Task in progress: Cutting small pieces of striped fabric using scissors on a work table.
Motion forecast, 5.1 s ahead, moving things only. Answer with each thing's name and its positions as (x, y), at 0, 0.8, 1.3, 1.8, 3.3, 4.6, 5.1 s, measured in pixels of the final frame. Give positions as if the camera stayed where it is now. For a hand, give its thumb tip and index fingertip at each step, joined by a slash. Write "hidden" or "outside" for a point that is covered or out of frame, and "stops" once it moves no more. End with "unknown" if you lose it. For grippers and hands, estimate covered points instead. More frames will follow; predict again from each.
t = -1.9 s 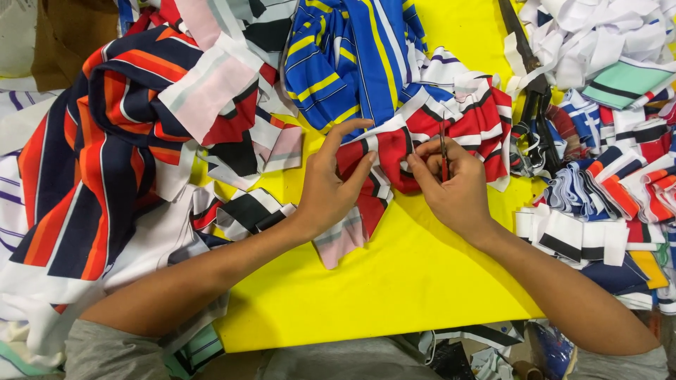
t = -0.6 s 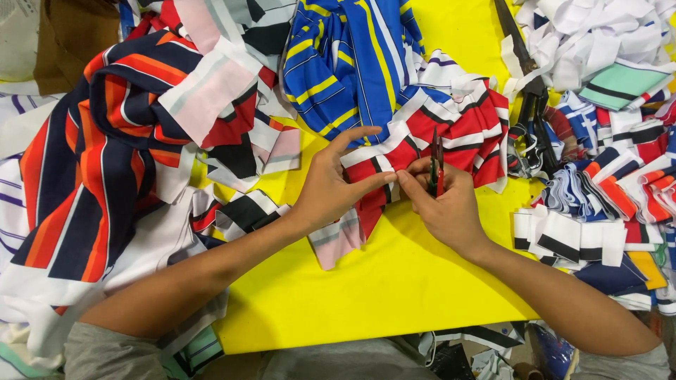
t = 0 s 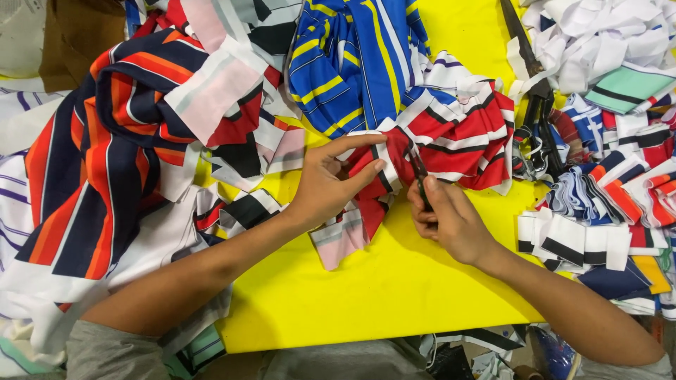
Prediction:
red-handled thread snips: (420, 177) (410, 202) (409, 202) (409, 203) (408, 201) (409, 198) (404, 193)
left hand: (382, 163)/(386, 134) (392, 173)/(392, 137) (391, 176)/(390, 136) (393, 179)/(391, 141) (392, 186)/(393, 147) (395, 192)/(397, 149) (387, 174)/(384, 137)
right hand: (432, 176)/(412, 210) (419, 187)/(404, 221) (414, 187)/(405, 219) (415, 189)/(407, 222) (415, 188)/(411, 228) (418, 187)/(410, 225) (415, 188)/(404, 225)

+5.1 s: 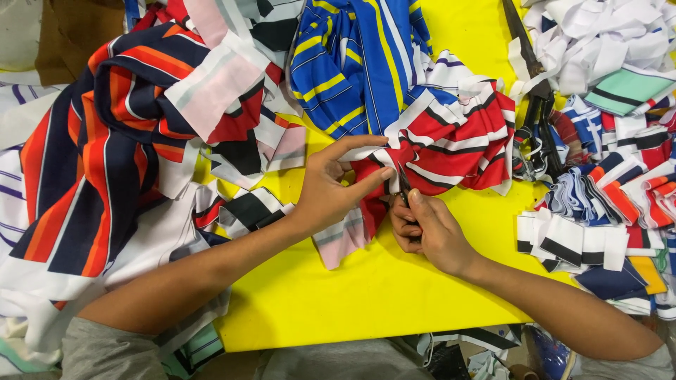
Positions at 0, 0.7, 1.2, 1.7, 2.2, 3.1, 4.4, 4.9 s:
left hand: (388, 172)/(386, 135) (391, 178)/(388, 135) (390, 182)/(386, 137) (388, 185)/(385, 139) (390, 184)/(387, 136) (383, 173)/(362, 136) (385, 168)/(372, 144) (383, 170)/(357, 137)
right hand: (416, 188)/(404, 224) (405, 196)/(391, 214) (404, 194)/(397, 225) (402, 196)/(397, 227) (403, 195)/(400, 230) (402, 192)/(401, 226) (406, 187)/(404, 225) (412, 179)/(410, 219)

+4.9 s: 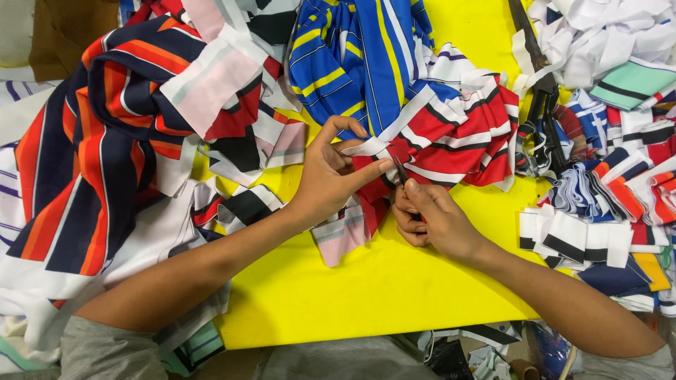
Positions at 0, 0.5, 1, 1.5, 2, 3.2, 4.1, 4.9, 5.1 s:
left hand: (384, 166)/(358, 133) (385, 167)/(354, 138) (380, 166)/(347, 145) (382, 167)/(349, 139) (377, 161)/(375, 163) (395, 176)/(391, 142) (400, 179)/(393, 141) (399, 183)/(395, 145) (399, 185)/(395, 147)

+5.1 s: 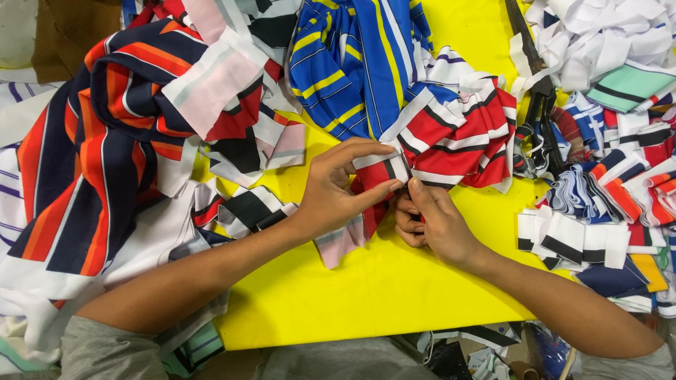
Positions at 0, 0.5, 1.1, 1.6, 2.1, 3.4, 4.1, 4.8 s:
left hand: (399, 185)/(394, 148) (399, 188)/(397, 151) (399, 191)/(399, 155) (399, 194)/(400, 156) (399, 195)/(401, 158) (400, 196)/(404, 163) (388, 171)/(388, 136) (388, 169)/(394, 154)

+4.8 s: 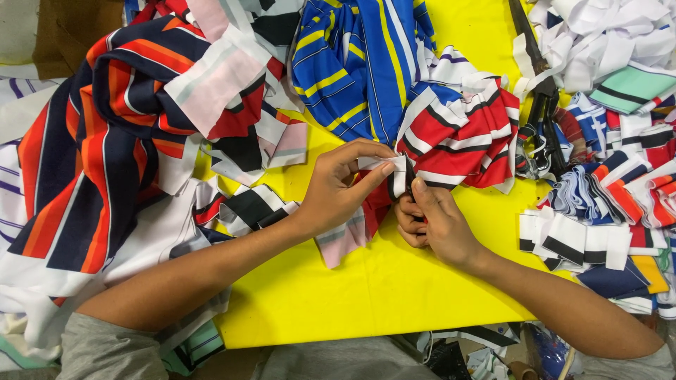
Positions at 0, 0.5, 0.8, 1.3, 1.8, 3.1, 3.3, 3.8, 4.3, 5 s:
red-handled thread snips: (412, 182) (437, 176) (457, 155) (494, 131) (411, 205) (445, 186) (433, 166) (450, 162) (481, 150) (496, 200)
wide red fabric with black and white stripes: (461, 137) (460, 136) (447, 140) (458, 133) (452, 156) (350, 165) (341, 158) (290, 171) (359, 239) (373, 255)
narrow red fabric strip with pink end: (369, 207) (366, 201) (358, 167) (349, 196) (331, 41) stops
left hand: (391, 169)/(397, 153) (371, 145)/(375, 132) (323, 90)/(311, 50) (352, 164)/(367, 149) (396, 182)/(379, 181) (193, 50)/(267, 23) (287, 69)/(276, 37) (221, 31)/(269, 4) (377, 169)/(412, 152) (400, 205)/(371, 233)
right hand: (422, 176)/(419, 218) (446, 164)/(426, 203) (423, 162)/(428, 164) (460, 129)/(462, 127) (388, 237)/(386, 233) (412, 188)/(401, 196) (408, 189)/(402, 162) (417, 195)/(456, 193) (428, 175)/(468, 176) (449, 233)/(504, 229)

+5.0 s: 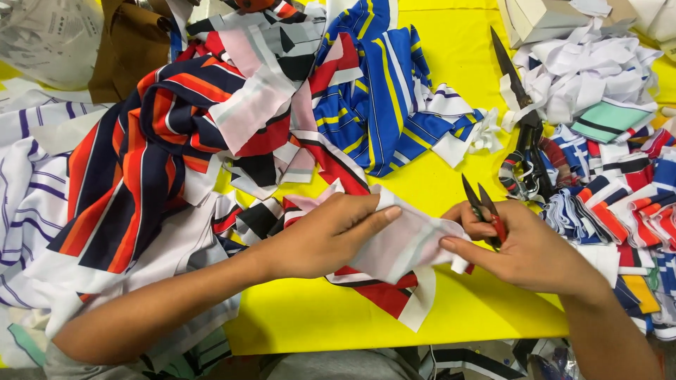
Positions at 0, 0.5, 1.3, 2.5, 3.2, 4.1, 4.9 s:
red-handled thread snips: (485, 211) (511, 16) hidden hidden (443, 125) (472, 131) (431, 180)
wide red fabric with black and white stripes: (375, 259) (382, 233) (395, 188) (378, 128) (377, 146) (393, 102) (399, 104)
right hand: (444, 242)/(493, 238) (463, 6)/(499, 32) (446, 104)/(413, 101) unknown

